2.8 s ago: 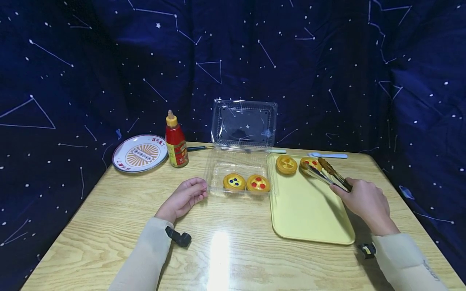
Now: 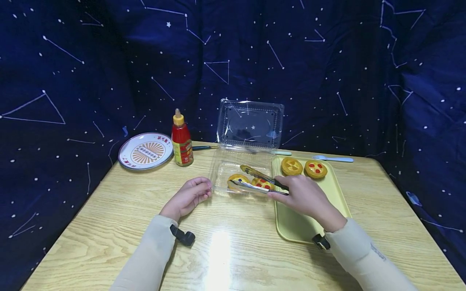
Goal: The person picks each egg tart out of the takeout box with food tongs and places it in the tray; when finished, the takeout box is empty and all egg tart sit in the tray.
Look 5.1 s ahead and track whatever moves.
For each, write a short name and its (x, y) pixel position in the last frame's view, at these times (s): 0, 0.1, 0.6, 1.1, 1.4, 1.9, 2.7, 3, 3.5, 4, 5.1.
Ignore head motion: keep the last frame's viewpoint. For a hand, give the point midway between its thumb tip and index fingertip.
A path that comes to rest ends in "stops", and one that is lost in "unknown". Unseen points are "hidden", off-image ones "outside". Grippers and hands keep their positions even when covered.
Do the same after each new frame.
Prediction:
metal food tongs: (265, 184) (264, 184) (264, 182) (260, 183) (259, 180) (275, 181) (311, 191) (316, 191) (317, 195) (314, 197) (312, 192)
egg tart with blueberries: (238, 183) (238, 183) (239, 180) (239, 179) (240, 174) (250, 168) (286, 173) (294, 173) (296, 181) (294, 186) (293, 187)
right hand: (275, 187) (274, 186) (273, 185) (268, 188) (269, 184) (283, 183) (321, 196) (327, 196) (328, 198) (325, 202) (324, 196)

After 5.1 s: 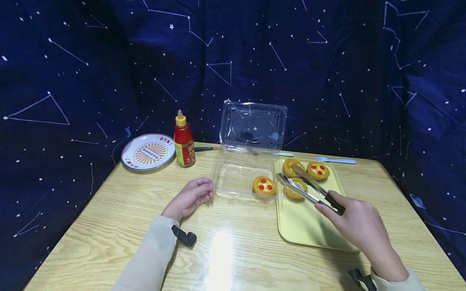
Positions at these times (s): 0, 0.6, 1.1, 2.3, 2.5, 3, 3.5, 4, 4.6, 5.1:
metal food tongs: (315, 193) (293, 186) (280, 187) (272, 186) (273, 183) (287, 178) (310, 177) (335, 186) (341, 193) (338, 197)
egg tart with red berries: (264, 187) (264, 187) (264, 187) (262, 185) (263, 181) (274, 173) (297, 171) (320, 179) (327, 187) (324, 191)
right hand: (327, 198) (303, 196) (293, 197) (282, 193) (283, 188) (296, 182) (321, 186) (345, 192) (351, 200) (349, 203)

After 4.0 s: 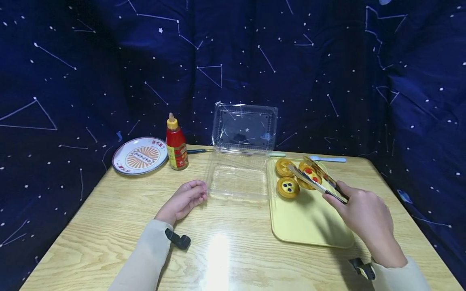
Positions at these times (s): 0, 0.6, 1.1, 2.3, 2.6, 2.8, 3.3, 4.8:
metal food tongs: (325, 184) (330, 191) (328, 194) (346, 186) (354, 186) (357, 187) (362, 189) (360, 194)
egg tart with red berries: (310, 177) (317, 185) (315, 189) stops
right hand: (334, 189) (340, 197) (339, 200) (354, 188) (361, 187) (364, 188) (368, 189) (368, 194)

